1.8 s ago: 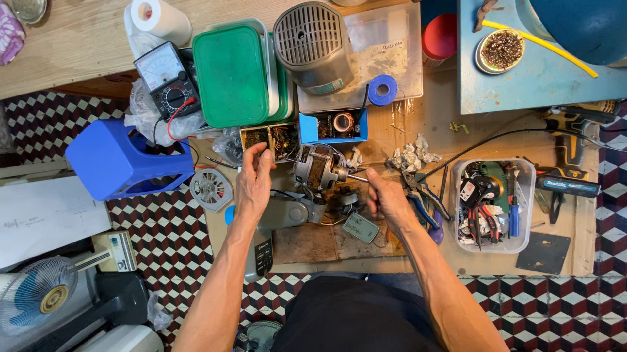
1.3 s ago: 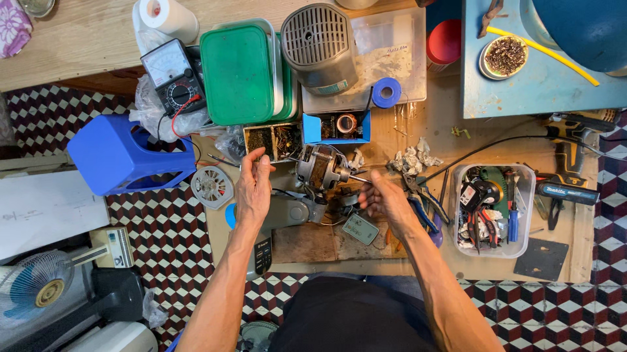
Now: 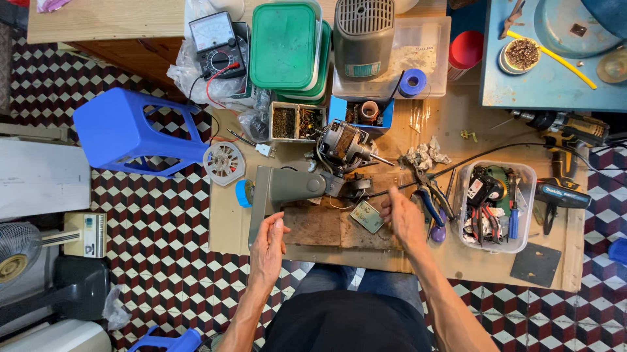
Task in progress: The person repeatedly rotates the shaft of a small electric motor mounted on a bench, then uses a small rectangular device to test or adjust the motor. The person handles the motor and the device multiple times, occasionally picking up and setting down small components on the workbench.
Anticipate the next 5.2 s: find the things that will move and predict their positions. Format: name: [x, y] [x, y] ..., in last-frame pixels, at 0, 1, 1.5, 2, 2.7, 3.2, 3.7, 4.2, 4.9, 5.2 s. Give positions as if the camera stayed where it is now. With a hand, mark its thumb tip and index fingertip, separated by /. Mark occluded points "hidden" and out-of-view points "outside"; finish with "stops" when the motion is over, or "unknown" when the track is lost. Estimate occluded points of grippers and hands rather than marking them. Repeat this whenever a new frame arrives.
small electric motor with metal shaft: [343, 144] [342, 150] [332, 159] [330, 165] stops
left hand: [278, 222]/[283, 215] [335, 176]/[346, 127] [324, 178]/[342, 134] [321, 185]/[339, 143] [321, 187]/[338, 145] [321, 187]/[338, 147] [321, 186]/[338, 147] [322, 189]/[337, 146] stops
right hand: [394, 189]/[384, 208] [382, 155]/[388, 178] [369, 173]/[363, 184] [366, 179]/[361, 190] [365, 177]/[362, 194] [376, 174]/[366, 202] [372, 178]/[365, 192] [372, 179]/[365, 195] [377, 177]/[368, 200] [376, 176]/[369, 200]

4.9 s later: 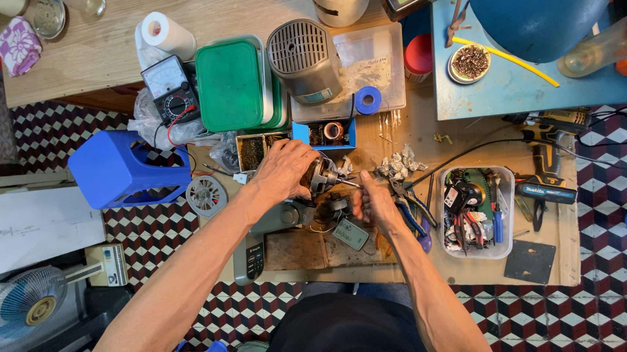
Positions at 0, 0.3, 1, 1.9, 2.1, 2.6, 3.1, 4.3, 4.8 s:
small electric motor with metal shaft: [315, 173] [316, 173] [317, 173] [317, 173] [318, 172] [318, 171] [319, 169] [325, 139] [329, 136]
small gray-green rectangular device: [351, 234] [351, 234] [351, 234] [351, 234] [351, 234] [351, 234] [351, 234] [395, 255] [340, 161]
left hand: [307, 200]/[317, 153] [308, 201]/[317, 153] [310, 200]/[318, 152] [311, 202]/[320, 153] [312, 202]/[320, 152] [311, 198]/[320, 148] [312, 195]/[321, 145] [297, 123]/[289, 110] [310, 122]/[311, 122]
right hand: [362, 175]/[357, 200] [362, 174]/[359, 200] [356, 179]/[353, 183] [357, 178]/[354, 186] [363, 173]/[356, 196] [370, 172]/[363, 199] [377, 179]/[368, 209] [408, 228]/[398, 224] [347, 164]/[354, 142]

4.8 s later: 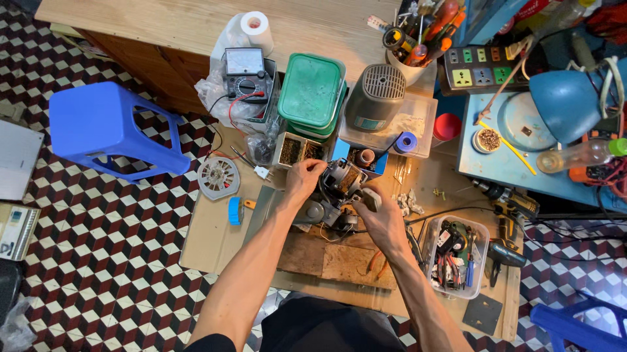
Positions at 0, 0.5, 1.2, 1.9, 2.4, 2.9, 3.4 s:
small electric motor with metal shaft: [343, 179] [338, 189] [337, 190] [336, 191] [336, 191] [337, 190] [344, 186]
small gray-green rectangular device: [370, 198] [346, 183] [345, 185] [344, 186] [345, 186] [344, 186] [400, 247]
left hand: [325, 163]/[322, 163] [330, 174]/[327, 174] [330, 175]/[325, 175] [330, 174]/[326, 173] [328, 159]/[317, 179] [338, 168]/[322, 180] [288, 185]/[297, 207]
right hand: [355, 206]/[363, 190] [337, 195]/[352, 168] [335, 198]/[352, 169] [335, 198]/[350, 170] [336, 197]/[350, 168] [336, 198]/[351, 167] [392, 229]/[394, 232]

